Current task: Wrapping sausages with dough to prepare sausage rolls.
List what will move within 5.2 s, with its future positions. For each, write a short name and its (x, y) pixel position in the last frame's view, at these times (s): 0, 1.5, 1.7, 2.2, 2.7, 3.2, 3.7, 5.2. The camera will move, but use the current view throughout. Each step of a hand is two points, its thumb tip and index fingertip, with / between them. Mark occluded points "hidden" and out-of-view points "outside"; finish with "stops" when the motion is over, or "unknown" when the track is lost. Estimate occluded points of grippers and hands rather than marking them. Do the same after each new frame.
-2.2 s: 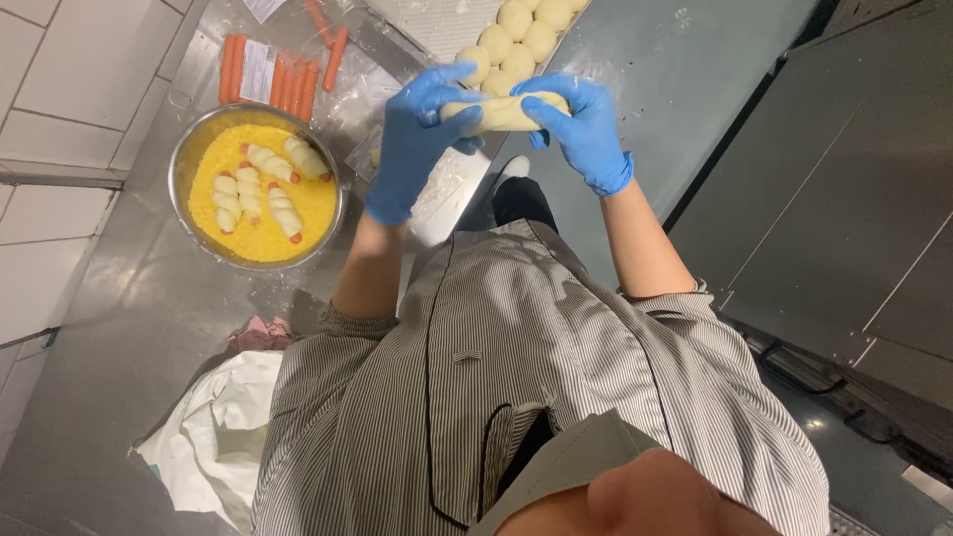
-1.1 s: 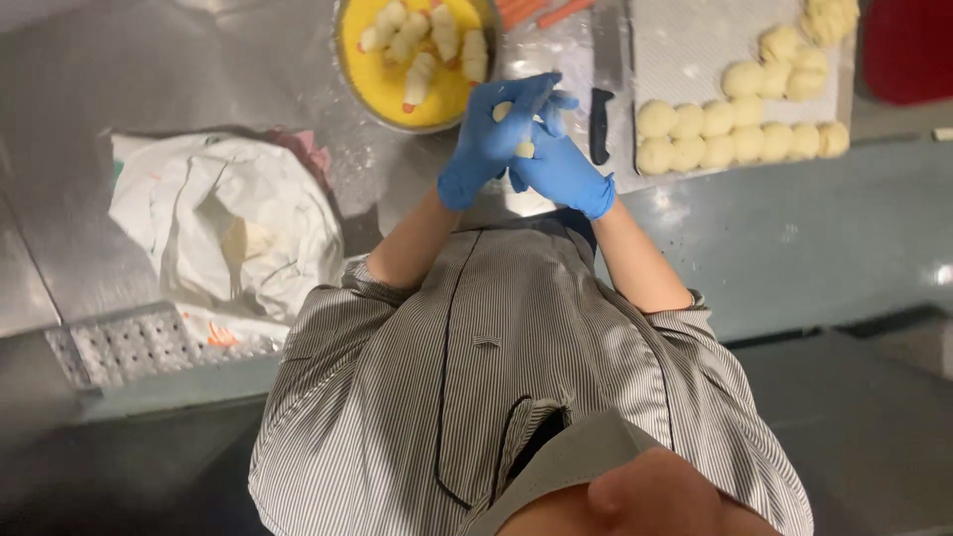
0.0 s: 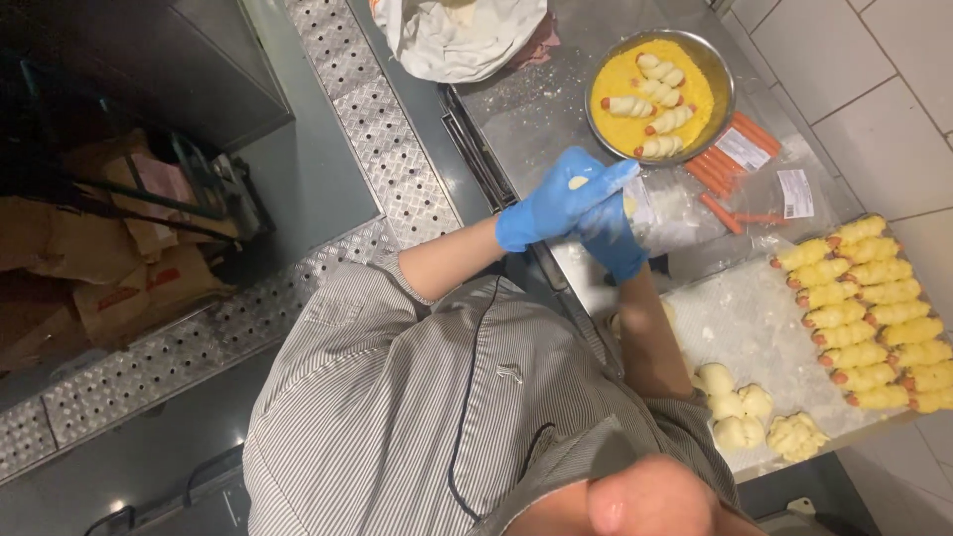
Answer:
pale dough strip: (599, 194) (734, 467) (730, 482) outside outside outside outside outside
orange-pink sausage: (721, 213) (721, 213) (732, 211) (753, 264) outside outside outside outside
left hand: (624, 172)/(600, 210) (809, 326)/(800, 322) (728, 216)/(732, 208) (761, 278)/(760, 265) outside outside outside outside
right hand: (569, 212)/(575, 199) (727, 463)/(737, 458) (708, 468)/(723, 466) outside outside outside outside outside

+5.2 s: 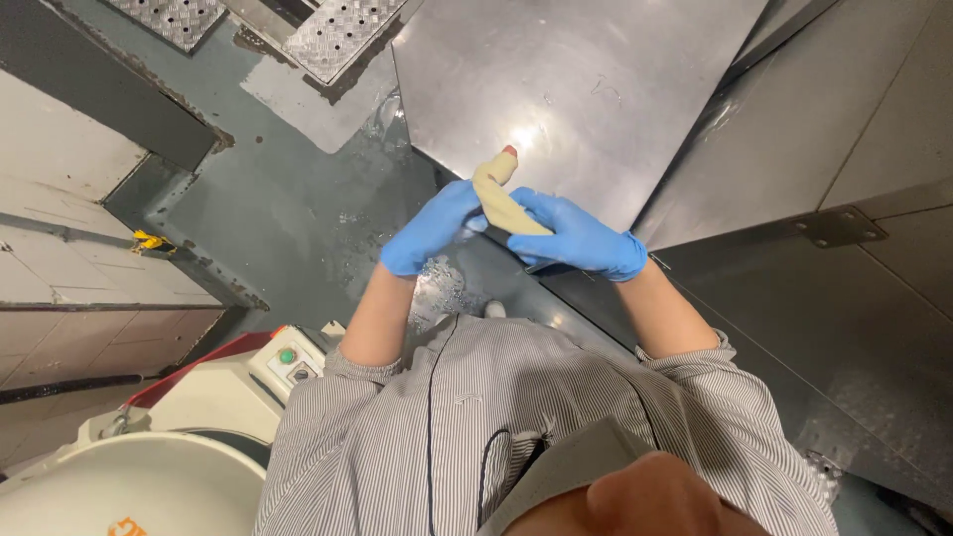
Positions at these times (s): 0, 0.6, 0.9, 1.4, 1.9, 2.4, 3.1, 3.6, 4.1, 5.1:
pale dough strip: (497, 194) (487, 165) (499, 169) (529, 268) (514, 219) (488, 147) (527, 257) (499, 217) (495, 212) (477, 176)
orange-pink sausage: (494, 173) (490, 158) (506, 156) (527, 267) (519, 228) (492, 142) (529, 255) (515, 213) (508, 205) (484, 165)
left hand: (489, 184)/(496, 210) (488, 188)/(476, 200) (490, 185)/(509, 179) (502, 272)/(512, 263) (512, 237)/(502, 239) (478, 175)/(473, 170) (504, 260)/(508, 255) (514, 224)/(536, 165) (490, 229)/(518, 210) (497, 180)/(499, 130)
right hand: (511, 242)/(499, 224) (491, 194)/(491, 177) (499, 221)/(506, 232) (503, 251)/(489, 242) (507, 194)/(514, 174) (499, 179)/(490, 178) (514, 238)/(506, 238) (503, 207)/(497, 196) (520, 204)/(519, 189) (494, 190)/(497, 170)

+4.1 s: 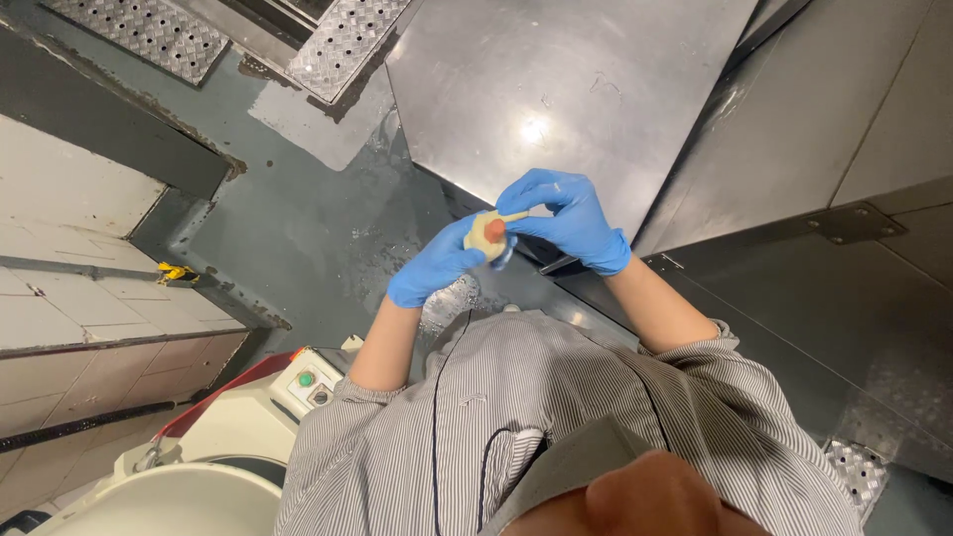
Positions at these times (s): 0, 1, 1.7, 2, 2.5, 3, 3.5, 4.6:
pale dough strip: (485, 235) (466, 201) (436, 217) (429, 221) (596, 288) outside outside outside
orange-pink sausage: (493, 232) (470, 192) (439, 206) (434, 208) (608, 280) outside outside outside
left hand: (481, 255)/(510, 230) (486, 203)/(483, 154) (462, 213)/(429, 162) (437, 216)/(423, 180) (612, 307)/(616, 265) outside outside outside
right hand: (510, 226)/(508, 211) (481, 216)/(480, 198) (445, 242)/(444, 223) (423, 225)/(431, 221) (608, 326)/(616, 327) outside outside outside

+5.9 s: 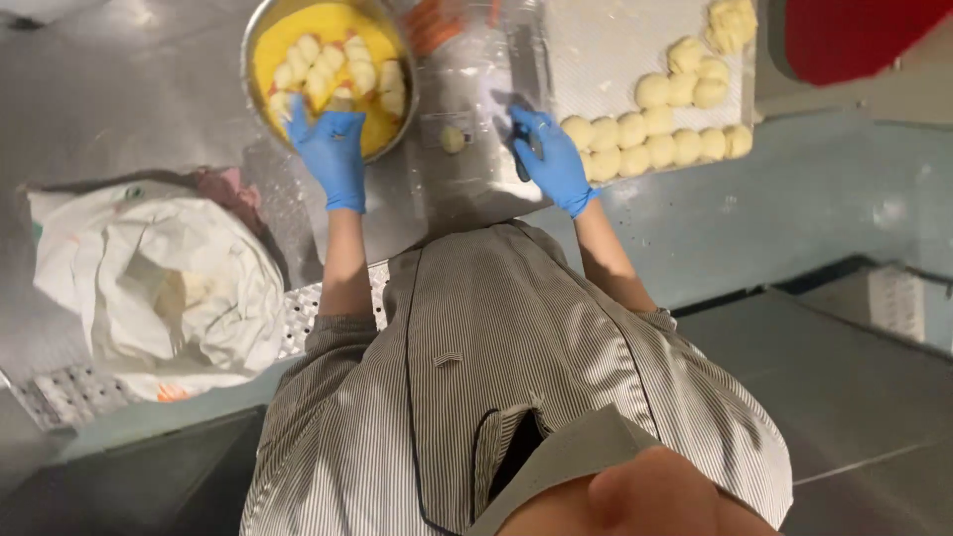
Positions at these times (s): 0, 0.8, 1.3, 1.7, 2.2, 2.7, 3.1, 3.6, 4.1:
pale dough strip: (286, 107) (315, 122) stops
orange-pink sausage: (286, 107) (316, 123) stops
pale dough piece: (652, 91) (671, 79) (739, 27) (689, 52) (303, 186) (159, 276) (157, 293) (206, 289) (168, 287)
left hand: (359, 119)/(353, 121) (344, 111)/(338, 107) (224, 235)/(211, 235) (202, 288)/(194, 284) (190, 294)/(186, 286) (147, 348)/(140, 315) (162, 319)/(162, 292) (179, 307)/(171, 292) (135, 317)/(83, 315)
right hand: (517, 145)/(516, 110) (667, 74)/(677, 65) (751, 42)/(742, 22) (696, 59)/(684, 33) (318, 193)/(293, 169) (168, 277)/(151, 266) (174, 296)/(143, 295) (217, 275)/(202, 286) (197, 252)/(179, 248)

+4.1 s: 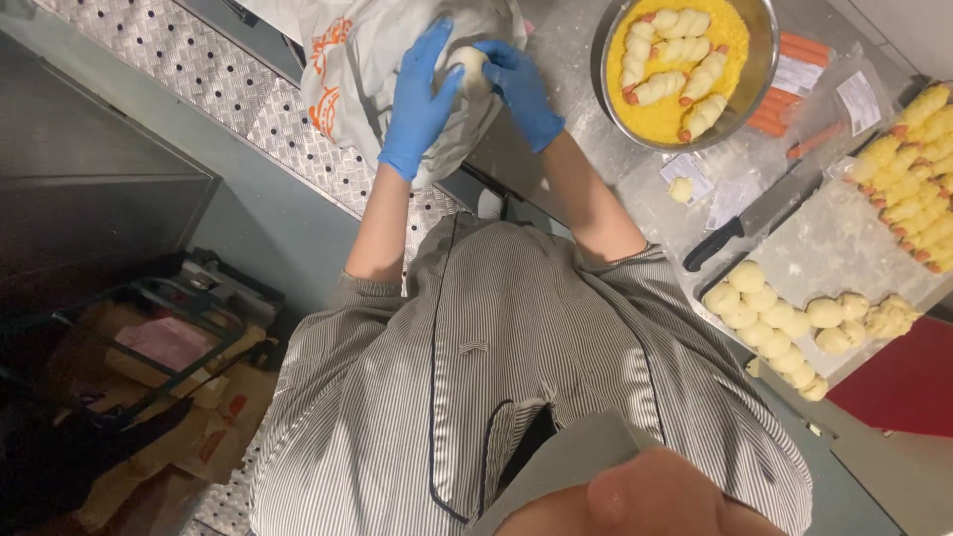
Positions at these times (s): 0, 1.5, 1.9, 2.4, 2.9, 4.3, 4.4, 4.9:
pale dough piece: (468, 69) (695, 126) (859, 253) (937, 375) (940, 412) (841, 281) (839, 279) (852, 285)
left hand: (460, 68)/(448, 23) (666, 109)/(676, 88) (820, 216)/(849, 202) (911, 367)/(949, 356) (941, 412)/outside (919, 162)/outside (926, 153)/(935, 187) (859, 234)/(848, 236)
right hand: (487, 66)/(478, 46) (729, 151)/(734, 126) (895, 309)/(901, 276) (928, 394)/outside (908, 423)/outside (807, 318)/(807, 316) (810, 311)/(809, 310) (838, 299)/(827, 287)

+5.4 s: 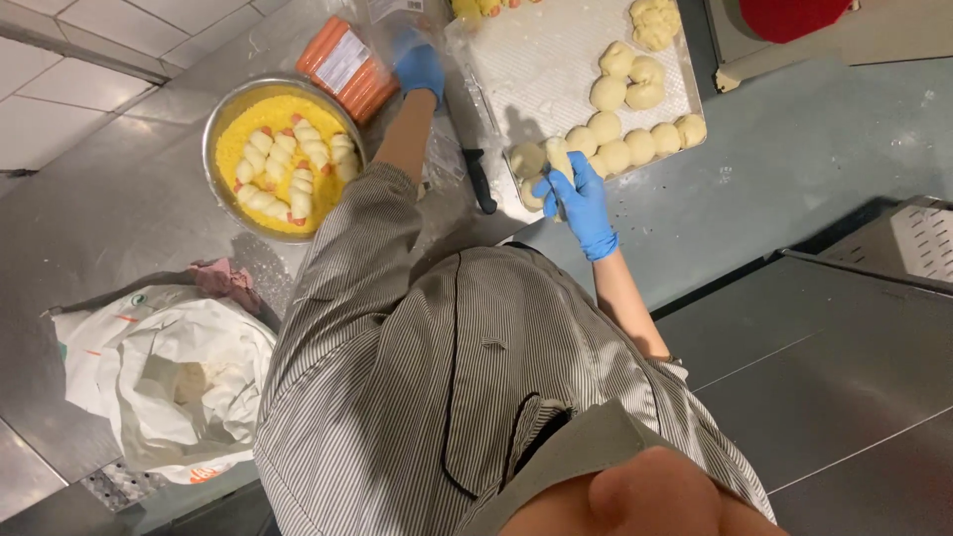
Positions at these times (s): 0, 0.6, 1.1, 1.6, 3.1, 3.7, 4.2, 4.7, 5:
pale dough piece: (558, 161) (501, 128) (484, 131) (453, 164) (404, 145) (442, 182) (410, 132) (447, 195) (430, 178)
orange-pink sausage: (442, 71) (496, 99) (484, 98) (435, 111) (411, 91) (449, 187) (425, 96) (452, 192) (469, 160)
left hand: (428, 45)/(419, 36) (493, 136)/(483, 101) (468, 138)/(457, 95) (404, 146)/(422, 163) (378, 148)/(394, 156) (453, 217)/(438, 215) (399, 173)/(400, 149) (446, 227)/(422, 231) (364, 151)/(382, 154)
right hand: (552, 174)/(549, 171) (503, 139)/(502, 126) (501, 145)/(494, 123) (516, 202)/(502, 221) (430, 206)/(411, 181) (433, 179)/(413, 166) (435, 176)/(429, 179) (433, 197)/(424, 189) (430, 166)/(414, 159)

